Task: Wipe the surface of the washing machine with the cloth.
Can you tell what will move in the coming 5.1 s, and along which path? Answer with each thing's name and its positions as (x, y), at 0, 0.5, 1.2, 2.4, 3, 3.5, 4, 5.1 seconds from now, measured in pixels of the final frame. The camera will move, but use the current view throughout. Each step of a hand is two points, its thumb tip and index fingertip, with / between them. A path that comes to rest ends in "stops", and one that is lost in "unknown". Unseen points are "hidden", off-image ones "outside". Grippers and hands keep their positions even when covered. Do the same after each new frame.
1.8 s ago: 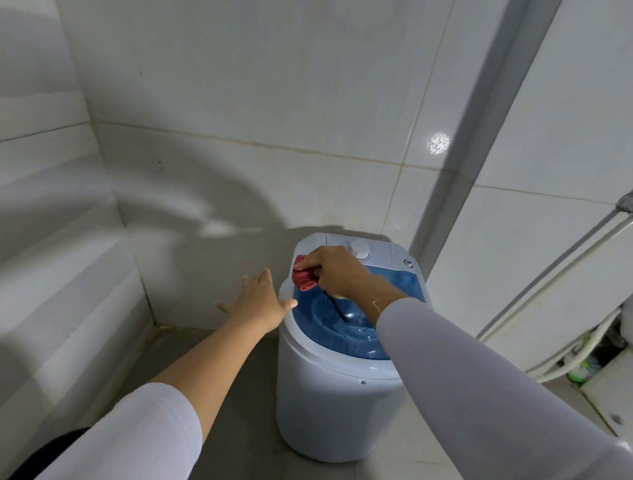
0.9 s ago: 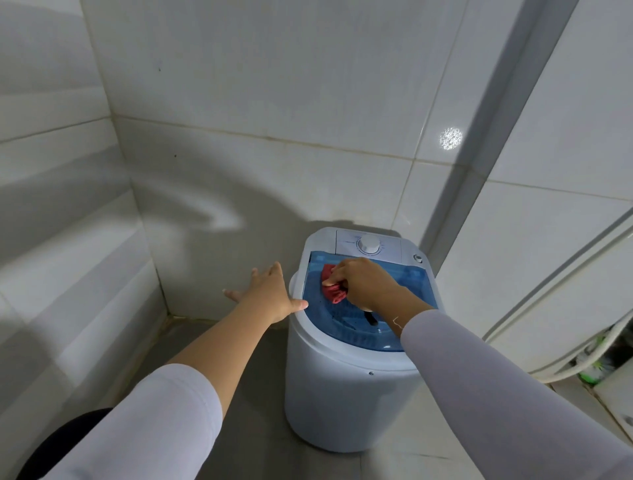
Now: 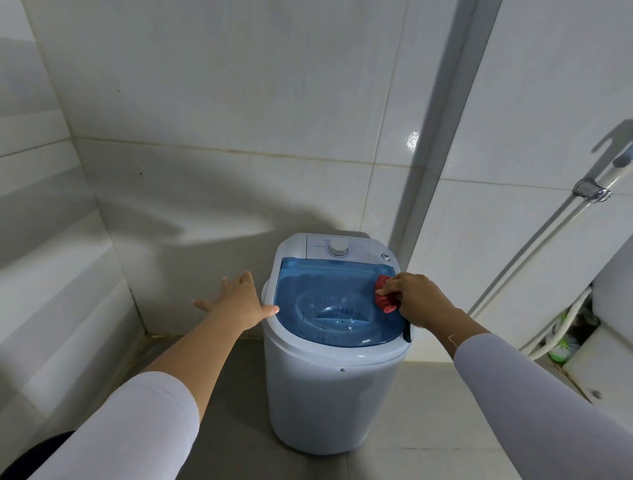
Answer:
red cloth with black trim: (386, 295) (402, 295) (268, 305) (319, 297) (378, 303) (404, 315) (290, 294) (288, 323)
left hand: (279, 305)/(244, 267) (280, 303)/(241, 266) (289, 264)/(259, 239) stops
right hand: (391, 301)/(377, 287) (408, 300)/(393, 286) (278, 302)/(252, 293) (318, 303)/(309, 293) (373, 306)/(369, 300) (401, 314)/(396, 311) (287, 294)/(278, 277) (290, 323)/(270, 315)

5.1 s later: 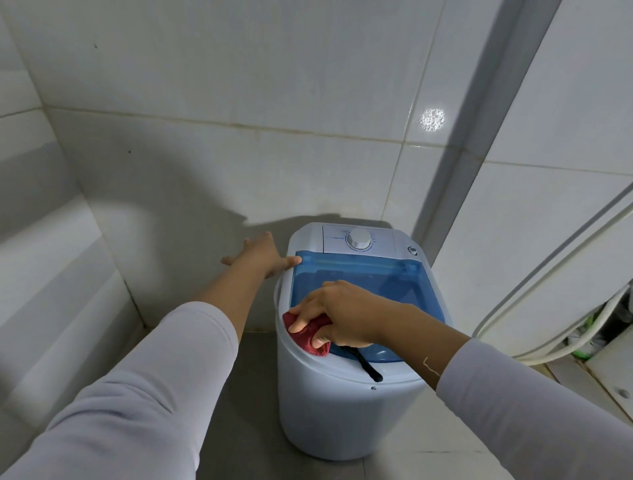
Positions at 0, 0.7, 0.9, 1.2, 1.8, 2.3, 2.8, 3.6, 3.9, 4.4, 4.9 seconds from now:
red cloth with black trim: (309, 334) (350, 342) (363, 345) (383, 348) (444, 343) (458, 306) (386, 323) (363, 316) (378, 322) (366, 315) (391, 270)
left hand: (300, 258)/(265, 233) (302, 258)/(265, 234) (303, 258)/(266, 234) (303, 258)/(266, 234) (302, 258)/(264, 237) (302, 258)/(266, 234) (303, 257)/(270, 237) (303, 256)/(274, 237) (302, 256)/(272, 237) (302, 256)/(274, 236) (298, 256)/(280, 243)
right hand: (311, 334)/(287, 324) (354, 345)/(328, 335) (368, 350)/(341, 341) (389, 352)/(362, 344) (450, 344)/(423, 331) (458, 313)/(434, 287) (379, 303)/(371, 303) (368, 308)/(346, 314) (363, 316)/(358, 313) (371, 307)/(348, 311) (382, 268)/(382, 254)

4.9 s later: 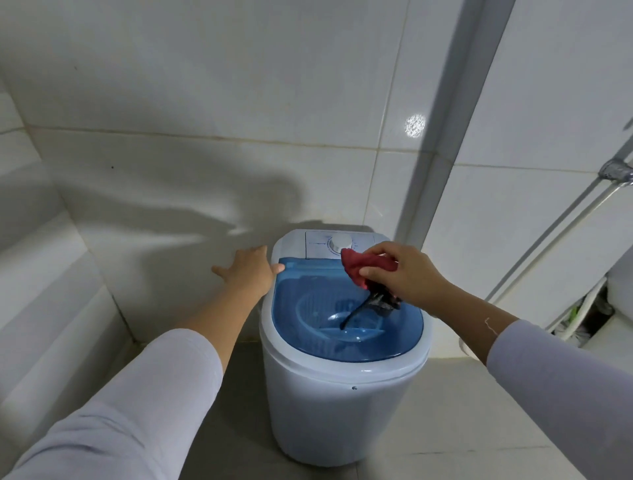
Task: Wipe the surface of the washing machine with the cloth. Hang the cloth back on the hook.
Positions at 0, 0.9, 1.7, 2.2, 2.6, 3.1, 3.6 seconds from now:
red cloth with black trim: (368, 271) (382, 241) (354, 206) (381, 142) outside outside outside
left hand: (281, 262)/(264, 250) (360, 200)/(358, 204) (357, 157)/(355, 180) (366, 119)/(359, 135) outside outside outside
right hand: (358, 269)/(359, 256) (400, 206)/(380, 219) (370, 171)/(366, 175) (402, 109)/(398, 109) outside unknown

